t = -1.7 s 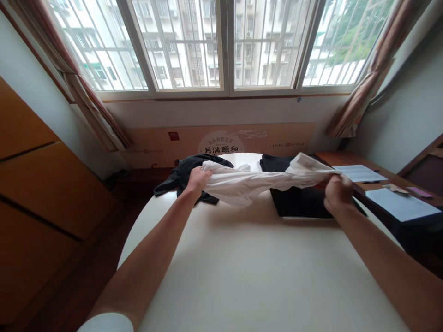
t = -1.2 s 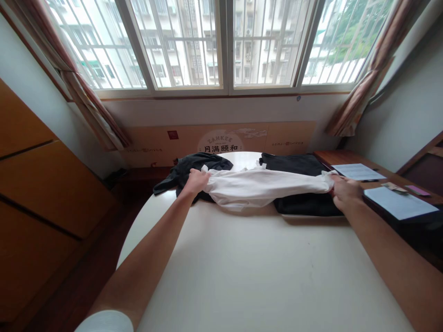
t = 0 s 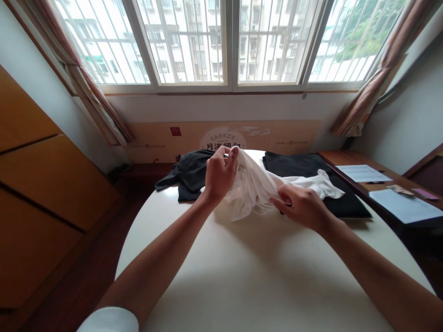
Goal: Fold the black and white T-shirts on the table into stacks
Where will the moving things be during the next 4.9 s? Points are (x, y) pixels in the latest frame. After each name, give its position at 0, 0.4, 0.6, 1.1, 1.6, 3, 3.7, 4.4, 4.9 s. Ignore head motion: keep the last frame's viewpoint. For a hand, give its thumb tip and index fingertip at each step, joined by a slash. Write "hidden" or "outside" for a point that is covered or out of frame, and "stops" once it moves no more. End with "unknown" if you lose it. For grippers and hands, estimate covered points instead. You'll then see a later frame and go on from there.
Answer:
white T-shirt: (255, 187) (263, 188) (265, 184) (271, 180) (265, 204) (271, 258) (260, 242) (257, 230) (253, 228)
left hand: (236, 147)/(234, 159) (251, 181)/(251, 173) (251, 197)/(254, 191) (205, 137)/(209, 150) (223, 173)/(212, 187) (231, 186)/(232, 180) (214, 162)/(210, 152) (175, 151)/(175, 150) (179, 165)/(175, 159)
right hand: (273, 199)/(279, 198) (277, 191)/(272, 190) (300, 178)/(295, 179) unknown

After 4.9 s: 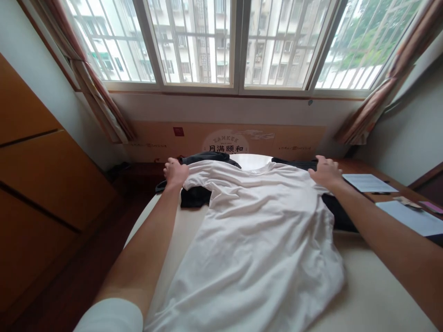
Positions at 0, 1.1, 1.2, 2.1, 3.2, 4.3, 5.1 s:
white T-shirt: (260, 238) (256, 245) (258, 246) (256, 243) (276, 250) (269, 245) (271, 241)
left hand: (184, 167)/(180, 161) (233, 181)/(232, 177) (263, 203)/(261, 205) (288, 209)/(286, 212) outside (211, 173)/(201, 165) (233, 167)/(231, 167)
right hand: (306, 169)/(311, 159) (276, 203)/(274, 192) (276, 202)/(274, 192) (279, 203)/(274, 192) (280, 206)/(274, 193) (316, 182)/(312, 177) (277, 166)/(278, 163)

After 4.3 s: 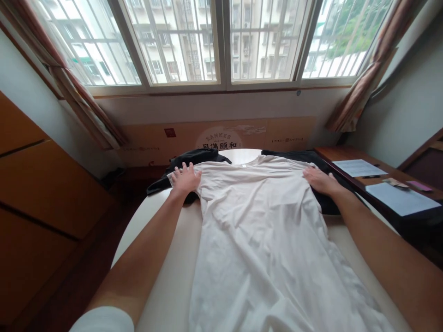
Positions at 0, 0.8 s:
left hand: (200, 171)/(191, 164) (223, 164)/(221, 164)
right hand: (303, 171)/(300, 167) (266, 159)/(267, 156)

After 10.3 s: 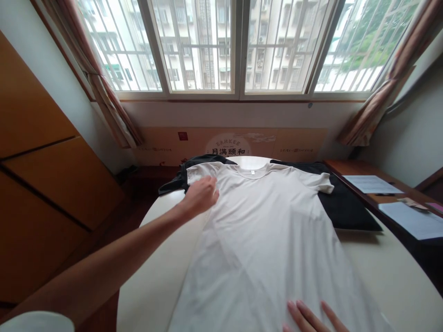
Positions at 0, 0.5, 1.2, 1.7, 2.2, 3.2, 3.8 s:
white T-shirt: (264, 240) (266, 238) (268, 229) (268, 227) (264, 227) (267, 223) (267, 227)
left hand: (217, 190)/(216, 184) (210, 160)/(208, 161) (201, 159)/(197, 162) (194, 161)/(192, 162) (234, 167)/(232, 166) (208, 164)/(204, 164) (202, 153)/(199, 153)

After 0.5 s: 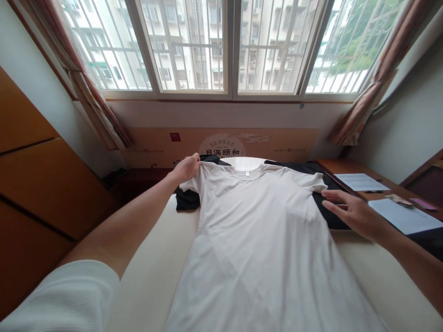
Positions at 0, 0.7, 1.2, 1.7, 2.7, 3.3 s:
white T-shirt: (262, 242) (264, 232) (263, 230) (260, 230) (262, 226) (263, 229)
left hand: (202, 162)/(200, 163) (192, 161)/(188, 164) (185, 164)/(184, 164) (228, 169)/(226, 167) (200, 166)/(196, 166) (194, 155)/(190, 155)
right hand: (323, 202)/(319, 193) (307, 172)/(311, 175) (305, 169)/(308, 170) unknown

